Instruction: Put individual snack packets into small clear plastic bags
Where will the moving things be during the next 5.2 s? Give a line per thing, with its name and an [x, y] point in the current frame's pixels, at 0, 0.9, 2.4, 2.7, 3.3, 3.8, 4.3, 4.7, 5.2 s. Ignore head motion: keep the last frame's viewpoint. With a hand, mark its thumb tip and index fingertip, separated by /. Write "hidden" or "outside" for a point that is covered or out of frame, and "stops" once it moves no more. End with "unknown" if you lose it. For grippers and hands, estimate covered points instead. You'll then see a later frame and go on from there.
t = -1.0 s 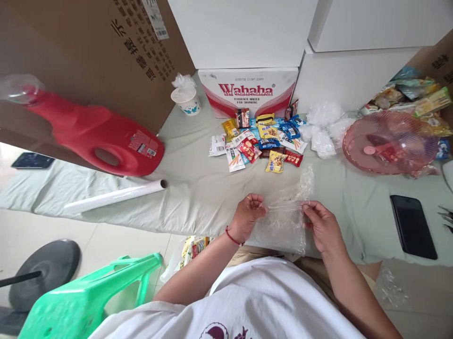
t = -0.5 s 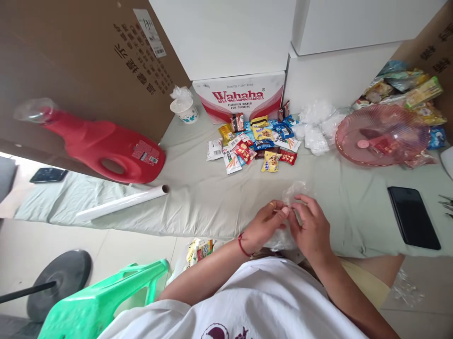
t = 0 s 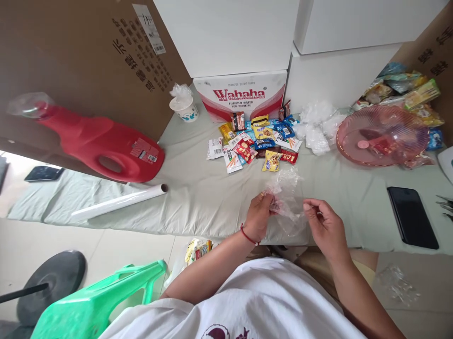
clear plastic wrap: [285, 202] [301, 214] [279, 192] [275, 196] [270, 196] [267, 201] [269, 198] [272, 208] [270, 211]
right hand: [304, 207]/[302, 205] [305, 202]/[306, 212] [318, 212]/[309, 214] [342, 219]/[330, 220] [255, 233]/[245, 225] [274, 220]/[268, 220] [263, 223]/[263, 227] [231, 245]/[232, 242] [247, 234]/[248, 233]

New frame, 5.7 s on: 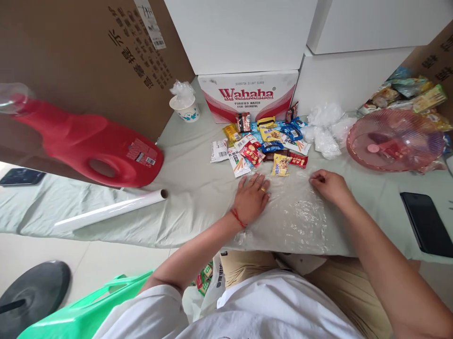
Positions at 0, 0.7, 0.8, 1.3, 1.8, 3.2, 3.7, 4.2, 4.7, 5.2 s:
clear plastic wrap: [289, 213] [269, 204] [269, 204] [269, 204] [269, 204] [269, 204] [269, 204] [269, 204] [269, 204] [257, 198]
yellow snack packet: [280, 165] [294, 163] [303, 153] [289, 185] [267, 197] [257, 190] stops
yellow snack packet: [270, 134] [270, 134] [270, 134] [270, 134] [270, 134] [270, 134] [271, 135] [318, 171] [264, 190] [264, 192]
left hand: [269, 195]/[271, 184] [270, 200]/[273, 186] [269, 200]/[272, 186] [260, 187]/[264, 172] [256, 180]/[260, 174] [259, 184]/[260, 178] [258, 184]/[260, 179] [254, 179]/[258, 177] [246, 176]/[251, 172] [241, 175]/[236, 161]
right hand: [314, 178]/[312, 178] [300, 168]/[295, 159] [308, 164]/[309, 152] [290, 191]/[287, 183] [271, 213]/[261, 198] [285, 157]/[281, 158] [273, 142]/[275, 129] [314, 173]/[314, 170] [262, 191]/[262, 186] [267, 198]/[262, 186]

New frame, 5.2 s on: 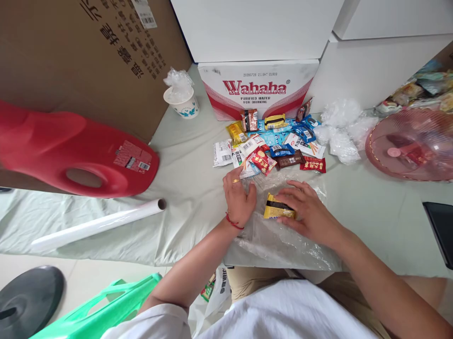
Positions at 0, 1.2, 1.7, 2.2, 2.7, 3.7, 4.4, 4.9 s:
clear plastic wrap: [285, 228] [286, 241] [294, 244] [300, 234] [290, 229] [279, 216] [289, 217] [304, 211]
yellow snack packet: [277, 213] [290, 231] [292, 238] [292, 228] [287, 228] [282, 224] [291, 227] [297, 221]
yellow snack packet: [279, 204] [282, 211] [279, 216] [283, 209] [280, 210] [280, 205] [278, 202] [288, 201]
left hand: [250, 183]/[244, 168] [238, 212]/[244, 214] [277, 234]/[286, 210] [273, 234]/[281, 224] [271, 229]/[278, 225] [249, 194]/[241, 184] [271, 209]/[271, 214] [283, 221]/[289, 209]
right hand: [282, 212]/[276, 197] [293, 215]/[285, 213] [294, 219]/[287, 225] [302, 258]/[294, 252] [290, 219]/[284, 219] [281, 206]/[283, 211] [281, 207]/[285, 210] [308, 186]/[304, 183]

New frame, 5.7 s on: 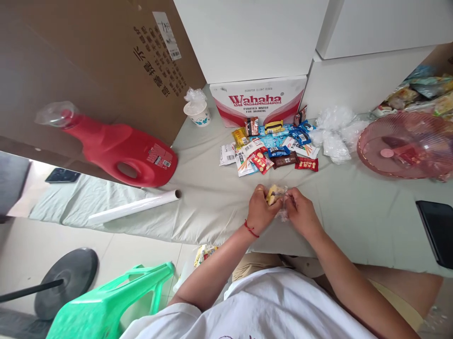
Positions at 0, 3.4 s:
clear plastic wrap: [279, 200] [307, 188]
yellow snack packet: [274, 200] [309, 195]
yellow snack packet: [273, 192] [303, 181]
pink translucent plastic bowl: [406, 145] [353, 209]
left hand: [278, 200]/[271, 198] [297, 175]/[308, 168]
right hand: [283, 197]/[282, 200] [388, 259]/[370, 238]

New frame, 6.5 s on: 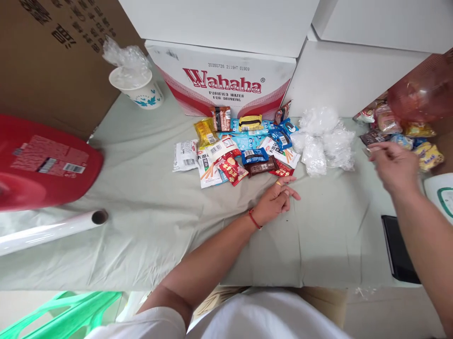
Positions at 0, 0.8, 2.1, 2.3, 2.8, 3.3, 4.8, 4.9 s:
crumpled clear plastic wrap: [314, 156] [294, 188] [267, 197] [268, 194] [276, 197] [282, 201] stops
left hand: [294, 192]/[298, 184] [300, 194]/[290, 190] [272, 199]/[267, 182] [271, 195]/[262, 175] [268, 195]/[267, 183] [265, 189]/[259, 187] [284, 210]/[273, 201] [280, 204]/[271, 201]
right hand: [359, 153]/[355, 150] [296, 193]/[296, 191] [275, 195]/[276, 188] [291, 186]/[292, 186] [289, 192]/[289, 188] [297, 197]/[295, 196] [277, 200]/[277, 200] [280, 202]/[280, 203]

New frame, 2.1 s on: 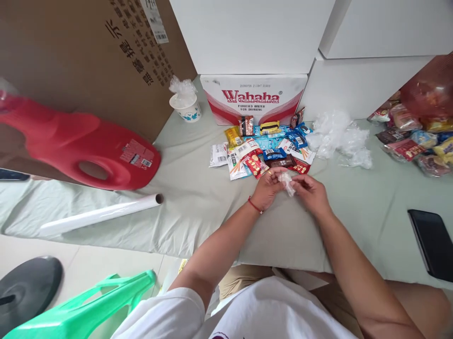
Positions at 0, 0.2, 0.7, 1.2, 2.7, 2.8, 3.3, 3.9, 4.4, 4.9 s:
crumpled clear plastic wrap: [287, 183] [288, 180] [294, 181] [300, 185] [297, 183] [298, 185] [285, 185] [298, 205] [300, 217] [299, 203]
red and cream snack packet: [300, 167] [300, 167] [300, 167] [300, 167] [300, 167] [300, 167] [300, 167] [322, 171] [310, 168] [297, 169]
left hand: [291, 183]/[286, 172] [290, 179]/[281, 167] [288, 178]/[286, 172] [285, 174]/[279, 176] [302, 191]/[292, 187] [299, 186]/[290, 188] [284, 174]/[277, 181] [299, 189]/[291, 189] [303, 206]/[296, 204] [297, 189]/[290, 190]
right hand: [293, 182]/[294, 178] [308, 174]/[308, 176] [306, 178]/[306, 177] [314, 182]/[312, 182] [296, 185]/[296, 188] [298, 186]/[299, 190] [312, 180]/[312, 183] [327, 167]/[322, 170] [330, 165]/[325, 164] [319, 222]/[312, 221]

